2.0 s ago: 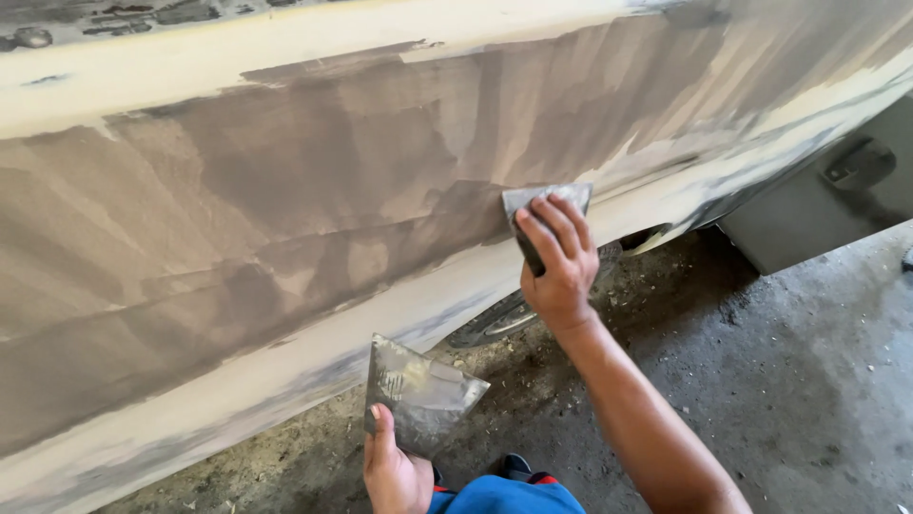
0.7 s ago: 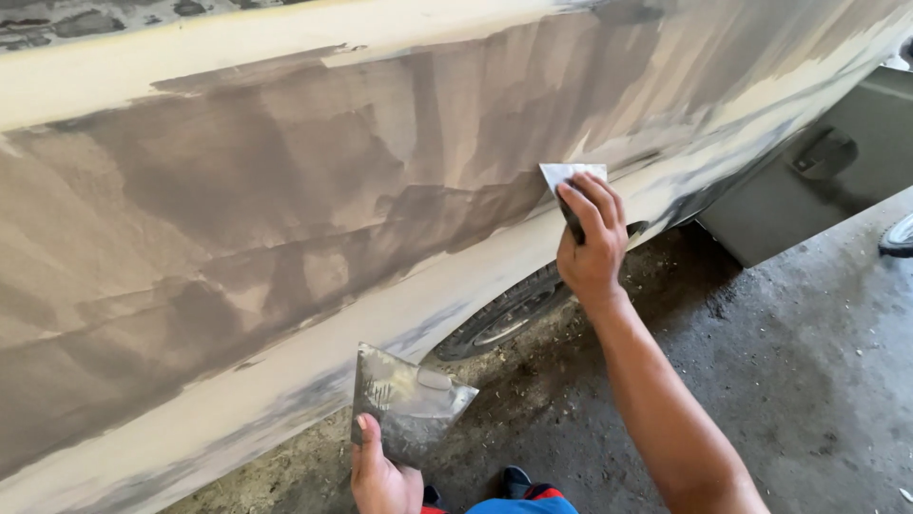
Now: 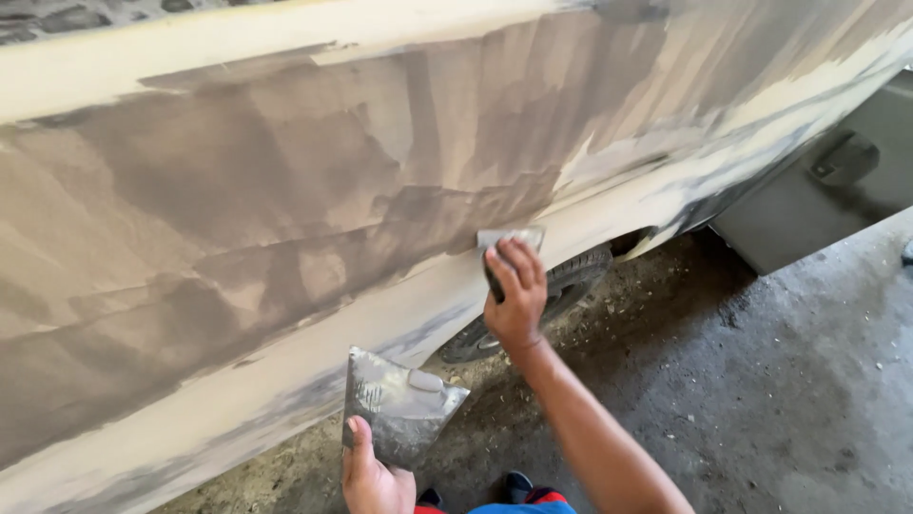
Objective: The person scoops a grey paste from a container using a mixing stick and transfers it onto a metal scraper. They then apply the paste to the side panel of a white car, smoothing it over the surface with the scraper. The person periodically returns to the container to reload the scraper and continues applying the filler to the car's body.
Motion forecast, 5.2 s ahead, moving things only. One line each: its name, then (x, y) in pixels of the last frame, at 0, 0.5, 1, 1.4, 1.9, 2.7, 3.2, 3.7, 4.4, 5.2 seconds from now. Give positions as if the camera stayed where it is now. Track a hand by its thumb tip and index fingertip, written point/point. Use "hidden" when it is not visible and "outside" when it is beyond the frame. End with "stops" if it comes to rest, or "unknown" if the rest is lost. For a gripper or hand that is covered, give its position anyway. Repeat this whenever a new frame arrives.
paste-smeared metal scraper: (395, 404) (389, 407) (353, 430) (348, 435) (353, 435) (346, 451) (346, 445) (342, 450) (339, 455) (340, 447)
metal scraper: (509, 254) (481, 277) (447, 301) (442, 306) (421, 290) (467, 308) (467, 312) (491, 283) (453, 282) (431, 314)
left hand: (348, 421)/(368, 391) (352, 428)/(365, 406) (296, 454)/(322, 416) (292, 458)/(322, 419) (295, 459)/(330, 430) (289, 476)/(320, 434) (286, 465)/(315, 428) (280, 471)/(314, 430) (276, 476)/(313, 435) (277, 471)/(311, 428)
right hand: (497, 265)/(494, 247) (475, 295)/(466, 277) (429, 316)/(426, 303) (420, 319)/(415, 307) (406, 306)/(400, 291) (480, 309)/(485, 296) (481, 314)/(487, 306) (491, 307)/(499, 272) (450, 304)/(432, 281) (430, 324)/(411, 314)

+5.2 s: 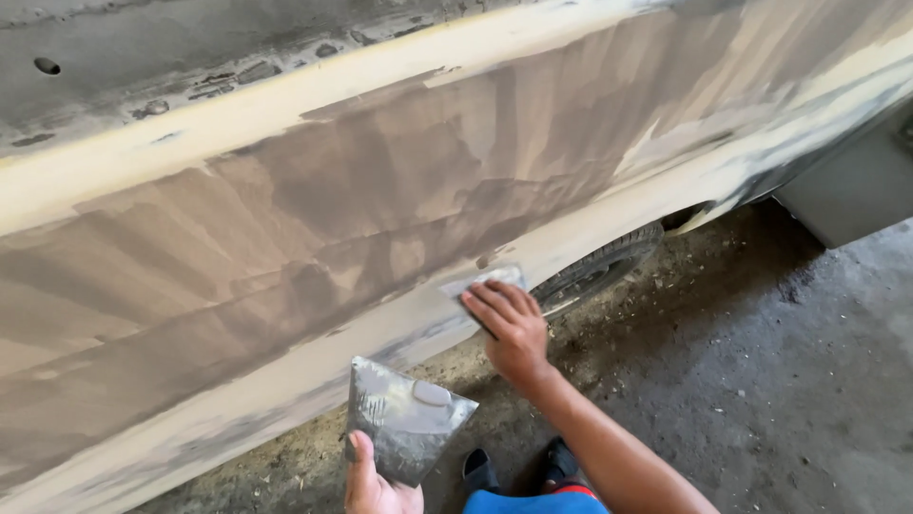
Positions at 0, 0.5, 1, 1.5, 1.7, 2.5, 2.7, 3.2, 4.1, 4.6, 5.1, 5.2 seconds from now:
paste-smeared metal scraper: (402, 417) (404, 415) (386, 436) (379, 442) (378, 430) (403, 414) (416, 389) (513, 337) (527, 316) (520, 311) (551, 308) (548, 308)
metal scraper: (486, 294) (490, 286) (492, 267) (531, 274) (466, 308) (507, 298) (521, 348) (560, 326) (698, 120) (628, 209) (584, 286) (586, 280)
left hand: (349, 436)/(375, 398) (349, 432)/(377, 397) (332, 450)/(359, 411) (324, 458)/(350, 417) (325, 452)/(350, 413) (352, 434)/(381, 395) (378, 407)/(395, 368) (497, 363)/(511, 338) (543, 348)/(508, 336) (487, 331)/(493, 307) (522, 301)/(525, 291) (521, 302)/(522, 292)
right hand: (485, 304)/(468, 293) (495, 301)/(478, 281) (484, 288)/(487, 259) (525, 278)/(553, 245) (462, 323)/(470, 288) (523, 300)/(525, 284) (537, 356)/(534, 334) (590, 373)/(566, 325) (698, 150)/(687, 112) (618, 219)/(611, 203) (596, 282)/(577, 269) (599, 278)/(580, 266)

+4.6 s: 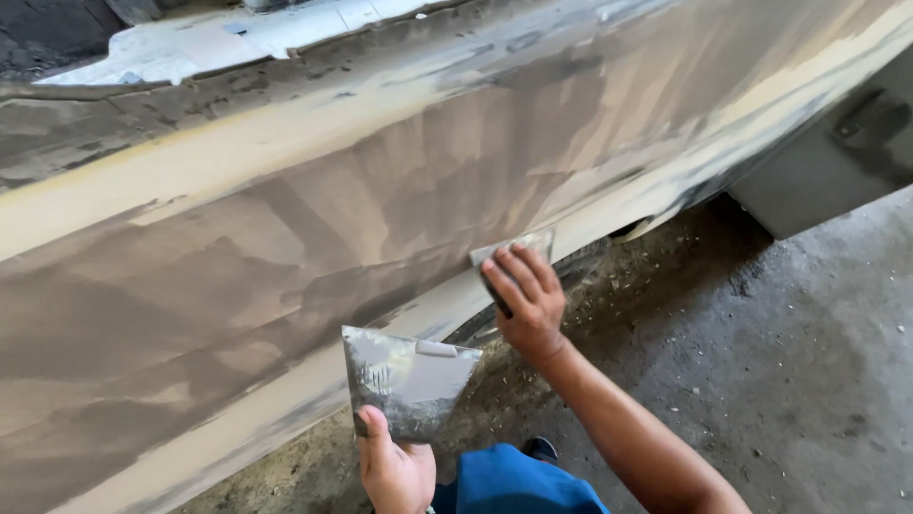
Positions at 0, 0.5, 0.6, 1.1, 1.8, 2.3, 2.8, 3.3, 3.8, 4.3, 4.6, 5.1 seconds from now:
paste-smeared metal scraper: (402, 381) (433, 378) (431, 377) (415, 384) (403, 397) (401, 397) (401, 396) (385, 416) (395, 413) (407, 396) (431, 351) (552, 346)
metal scraper: (512, 266) (483, 338) (483, 333) (490, 363) (573, 192) (524, 244) (566, 179) (500, 259) (501, 256) (492, 302) (539, 356) (592, 332)
left hand: (358, 413)/(376, 375) (395, 378)/(408, 358) (396, 376)/(405, 358) (382, 383)/(393, 370) (361, 403)/(380, 378) (352, 402)/(368, 379) (358, 399)/(374, 377) (337, 421)/(347, 396) (351, 414)/(365, 386) (366, 400)/(376, 382) (408, 374)/(417, 378) (551, 373)/(540, 341)
right hand: (504, 275)/(492, 260) (495, 335)/(479, 318) (496, 332)/(479, 316) (512, 353)/(481, 337) (594, 213)/(580, 182) (504, 251)/(501, 238) (574, 202)/(552, 170) (480, 269)/(476, 256) (509, 274)/(514, 245) (496, 310)/(490, 284) (549, 368)/(531, 332) (627, 360)/(602, 333)

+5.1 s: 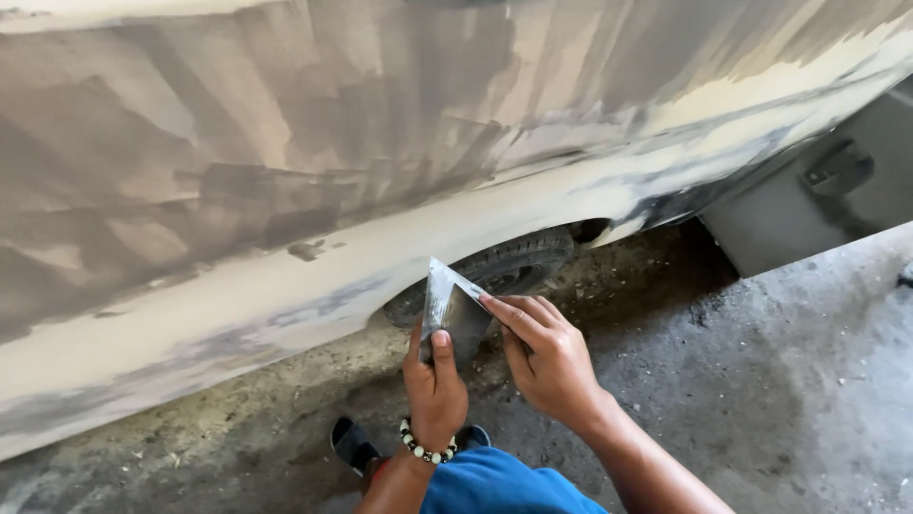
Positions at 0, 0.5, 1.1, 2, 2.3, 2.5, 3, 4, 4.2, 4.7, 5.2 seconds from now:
paste-smeared metal scraper: (451, 310) (436, 298) (371, 325) (376, 320) (357, 327) (344, 338) (354, 325) (387, 342) (380, 345) (378, 316) (401, 298)
metal scraper: (478, 296) (521, 290) (510, 176) (492, 199) (523, 138) (472, 204) (567, 158) (515, 207) (583, 160) (586, 149) (562, 157)
left hand: (439, 332)/(444, 305) (412, 321)/(420, 298) (357, 356)/(342, 337) (341, 336)/(352, 334) (319, 343)/(330, 341) (305, 351)/(317, 344) (310, 337)/(325, 326) (347, 355)/(356, 342) (347, 363)/(359, 357) (338, 321)/(355, 311) (357, 300)/(370, 295)
right hand: (506, 329)/(486, 296) (529, 303)/(508, 279) (500, 185)/(498, 163) (496, 212)/(482, 189) (519, 163)/(513, 119) (460, 210)/(455, 186) (573, 174)/(572, 142) (519, 214)/(514, 195) (581, 175)/(579, 150) (579, 168)/(567, 146) (554, 180)/(539, 161)

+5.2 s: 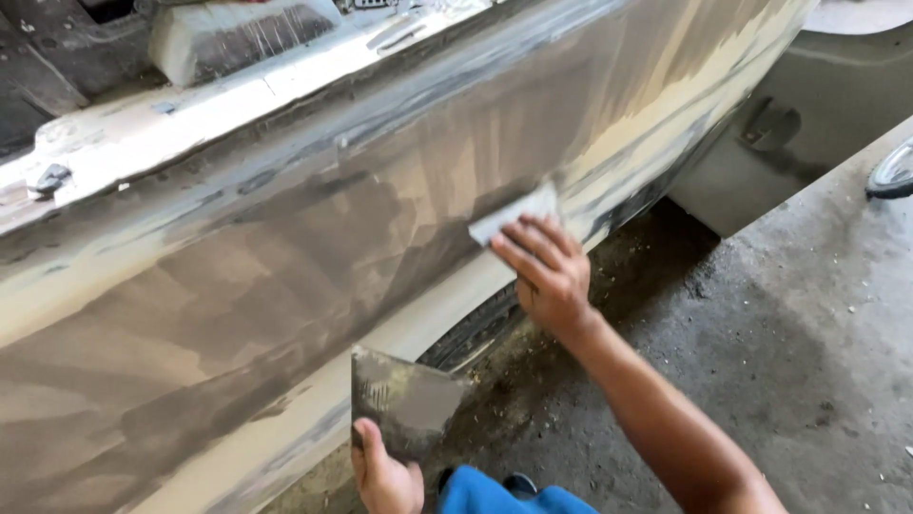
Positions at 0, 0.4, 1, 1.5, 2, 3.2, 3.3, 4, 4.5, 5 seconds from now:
paste-smeared metal scraper: (401, 401) (399, 398) (410, 393) (455, 375) (496, 372) (418, 429) (415, 434) (401, 460) (392, 422) (429, 440)
metal scraper: (516, 227) (494, 269) (510, 258) (558, 225) (569, 226) (499, 196) (494, 254) (463, 270) (492, 394) (475, 404)
left hand: (357, 425)/(368, 406) (351, 422)/(363, 406) (378, 420)/(378, 409) (440, 401)/(431, 395) (461, 405)/(466, 382) (377, 471)/(387, 442) (377, 475)/(390, 440) (362, 506)/(386, 486) (361, 467)/(380, 427) (435, 470)/(420, 425)
right hand: (516, 250)/(496, 239) (494, 285)/(471, 274) (509, 281)/(486, 266) (553, 243)/(533, 231) (570, 240)/(545, 228) (489, 222)/(462, 213) (490, 272)/(461, 266) (460, 290)/(431, 284) (496, 384)/(489, 365) (482, 394)/(469, 369)

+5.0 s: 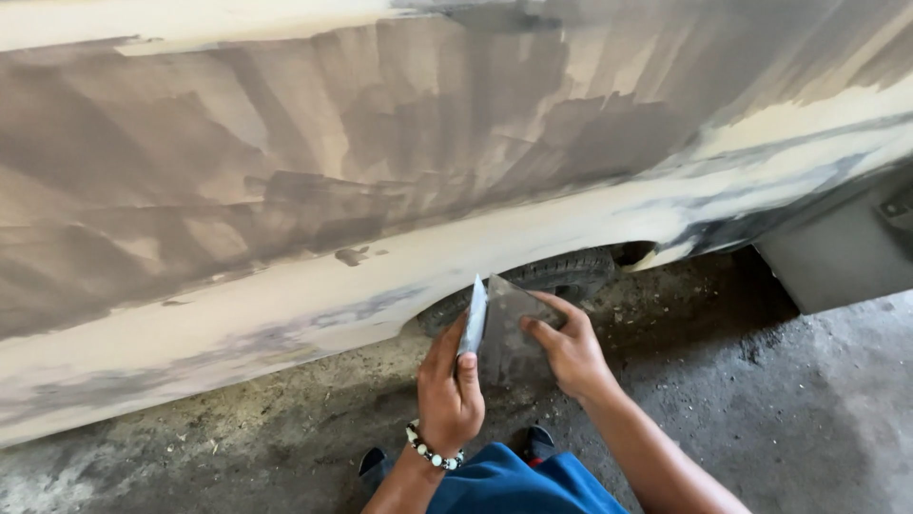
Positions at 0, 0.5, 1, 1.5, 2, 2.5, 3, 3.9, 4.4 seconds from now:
paste-smeared metal scraper: (472, 323) (484, 353) (468, 359) (462, 354) (447, 350) (456, 348) (451, 351) stops
metal scraper: (514, 328) (532, 273) (634, 47) (629, 106) (657, 75) (620, 161) (639, 175) (656, 89) (652, 85)
left hand: (469, 347)/(468, 310) (480, 367)/(481, 337) (449, 361)/(449, 345) (433, 360)/(440, 342) (418, 355)/(424, 343) (427, 355)/(439, 337) (420, 357)/(432, 342) (417, 352)/(418, 337) (410, 349)/(411, 342)
right hand: (524, 321)/(520, 298) (556, 264)/(558, 235) (619, 64)/(599, 43) (595, 127)/(586, 98) (649, 94)/(624, 72) (613, 180)/(594, 161) (615, 189)/(611, 168) (659, 120)/(632, 90) (621, 109)/(606, 85)

